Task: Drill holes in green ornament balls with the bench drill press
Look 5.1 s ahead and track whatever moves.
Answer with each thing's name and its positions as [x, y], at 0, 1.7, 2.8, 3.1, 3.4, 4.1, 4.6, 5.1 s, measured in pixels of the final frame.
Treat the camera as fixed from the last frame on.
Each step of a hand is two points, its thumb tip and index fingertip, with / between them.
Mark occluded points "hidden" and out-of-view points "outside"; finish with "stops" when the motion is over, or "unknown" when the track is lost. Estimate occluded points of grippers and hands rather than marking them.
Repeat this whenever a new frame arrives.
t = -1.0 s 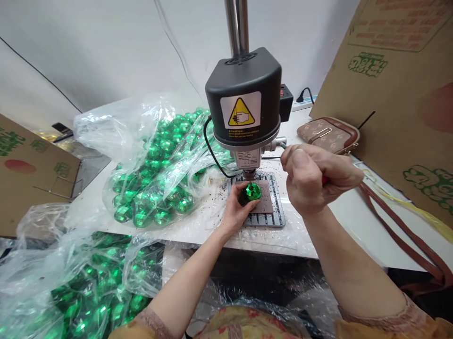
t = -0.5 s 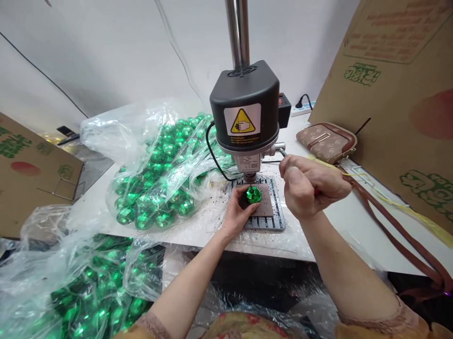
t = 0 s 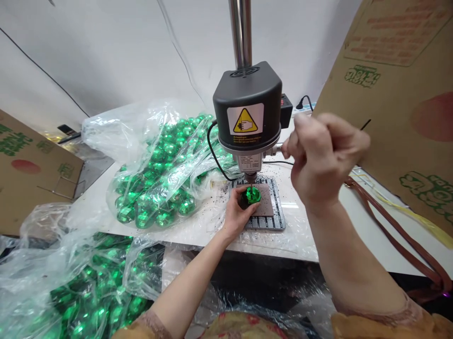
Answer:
left hand: [258, 201]/[247, 189] [208, 170]/[212, 164] [251, 198]/[247, 187] [257, 200]/[248, 186] stops
right hand: [297, 122]/[305, 161] [300, 103]/[305, 145] [305, 99]/[311, 145] [301, 99]/[309, 145] [299, 111]/[309, 152] [295, 149]/[308, 180] [291, 165]/[309, 191] [296, 142]/[308, 177]

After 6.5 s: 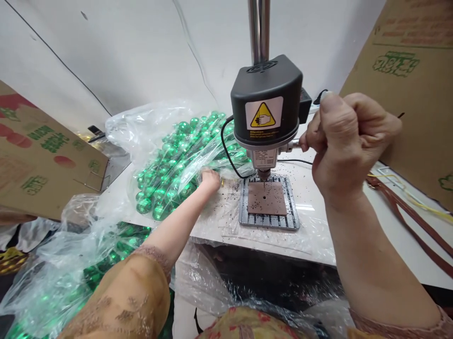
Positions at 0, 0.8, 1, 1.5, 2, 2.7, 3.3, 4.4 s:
drill press feed lever: [296, 145] [301, 143] [303, 142] [307, 141] [309, 141] [304, 141] [302, 145] [299, 146]
green ornament ball: hidden [243, 197] [244, 194] [250, 190] [260, 190] [265, 193] [266, 194] [261, 236]
left hand: [227, 176]/[223, 174] [242, 193]/[241, 182] [253, 196]/[246, 185] [253, 187]/[248, 179] [268, 195]/[259, 180] [273, 201]/[263, 183] [274, 200]/[264, 183] [275, 246]/[260, 222]
right hand: [326, 98]/[329, 143] [326, 103]/[330, 145] [326, 101]/[329, 145] [328, 100]/[332, 147] [327, 98]/[332, 145] [318, 132]/[330, 169] [311, 152]/[330, 181] [320, 98]/[334, 143]

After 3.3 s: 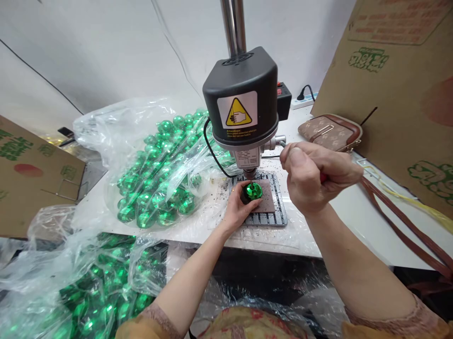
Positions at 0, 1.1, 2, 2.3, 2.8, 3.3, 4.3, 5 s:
green ornament ball: [253, 192] [249, 237] hidden hidden hidden hidden hidden hidden
green ornament ball: hidden hidden hidden hidden [227, 193] [237, 187] [250, 190] [253, 191]
left hand: [262, 198]/[251, 182] [264, 246]/[248, 222] [206, 182]/[211, 177] unknown
right hand: [291, 152]/[311, 179] [295, 93]/[312, 141] [297, 103]/[302, 146] [299, 104]/[306, 146] [296, 107]/[305, 148] [300, 106]/[302, 148] [305, 105]/[303, 148] [298, 135]/[312, 172]

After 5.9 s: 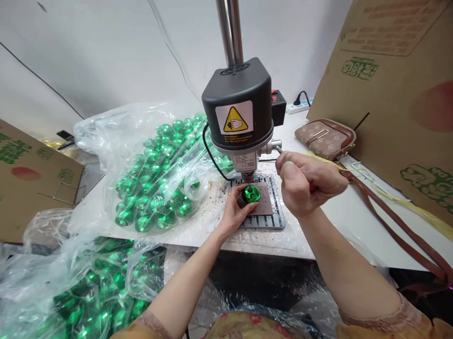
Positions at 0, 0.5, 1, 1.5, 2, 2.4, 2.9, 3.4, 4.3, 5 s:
green ornament ball: [251, 195] [251, 195] [254, 272] hidden hidden hidden hidden hidden hidden hidden
green ornament ball: hidden hidden hidden hidden hidden [225, 196] [241, 192] [249, 193] stops
left hand: [257, 202]/[248, 186] [258, 201]/[248, 186] [257, 285]/[262, 273] [207, 191]/[212, 186] [214, 188]/[219, 180] [225, 189]/[227, 183] [248, 196]/[239, 183] [257, 200]/[247, 185] stops
right hand: [284, 165]/[304, 190] [286, 152]/[300, 182] [291, 122]/[303, 162] [292, 127]/[304, 161] [290, 126]/[302, 165] [291, 127]/[299, 161] [291, 129]/[302, 165] [290, 127]/[303, 165] [290, 125]/[301, 166] [289, 152]/[308, 182]

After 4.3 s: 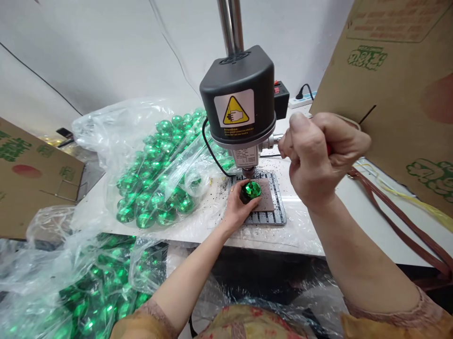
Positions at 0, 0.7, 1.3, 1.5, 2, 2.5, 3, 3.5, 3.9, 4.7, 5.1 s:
green ornament ball: [252, 191] [252, 191] [252, 191] [253, 192] [249, 245] hidden hidden hidden hidden hidden hidden
green ornament ball: hidden hidden hidden hidden hidden hidden hidden [222, 194] [230, 192] [237, 194] [242, 188]
left hand: [260, 197]/[250, 181] [261, 198]/[250, 182] [260, 197]/[251, 181] [260, 197]/[250, 182] [258, 251]/[250, 234] [247, 264]/[257, 258] [204, 178]/[204, 175] [218, 190]/[221, 183] [225, 184]/[230, 183] [242, 198]/[235, 184] [246, 190]/[241, 178]
right hand: [294, 116]/[304, 160] [292, 145]/[312, 177] [281, 166]/[308, 188] [281, 166]/[302, 191] [288, 101]/[312, 139] [295, 101]/[307, 140] [298, 98]/[305, 144] [299, 98]/[303, 143] [298, 98]/[305, 144] [303, 100]/[308, 144] [301, 99]/[308, 147]

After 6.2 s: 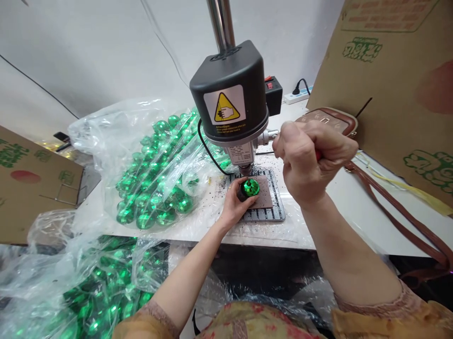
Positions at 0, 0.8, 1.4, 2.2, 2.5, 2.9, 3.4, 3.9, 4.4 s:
drill press feed lever: [273, 137] [273, 140] [268, 140] [264, 140] [264, 140] [265, 139] [268, 139] stops
green ornament ball: hidden hidden hidden hidden hidden [218, 181] [238, 184] [248, 185] [250, 188]
left hand: [258, 195]/[248, 178] [258, 195]/[249, 178] [256, 194]/[246, 180] [226, 217]/[234, 213] [205, 175]/[205, 174] [220, 183]/[222, 174] [235, 184]/[233, 177] [249, 186]/[242, 176] [254, 192]/[248, 180]
right hand: [286, 126]/[302, 163] [279, 158]/[306, 183] [283, 115]/[297, 156] [289, 101]/[298, 143] [286, 103]/[300, 145] [283, 108]/[303, 148] [286, 108]/[305, 148] [288, 112]/[285, 143] [283, 119]/[299, 159]

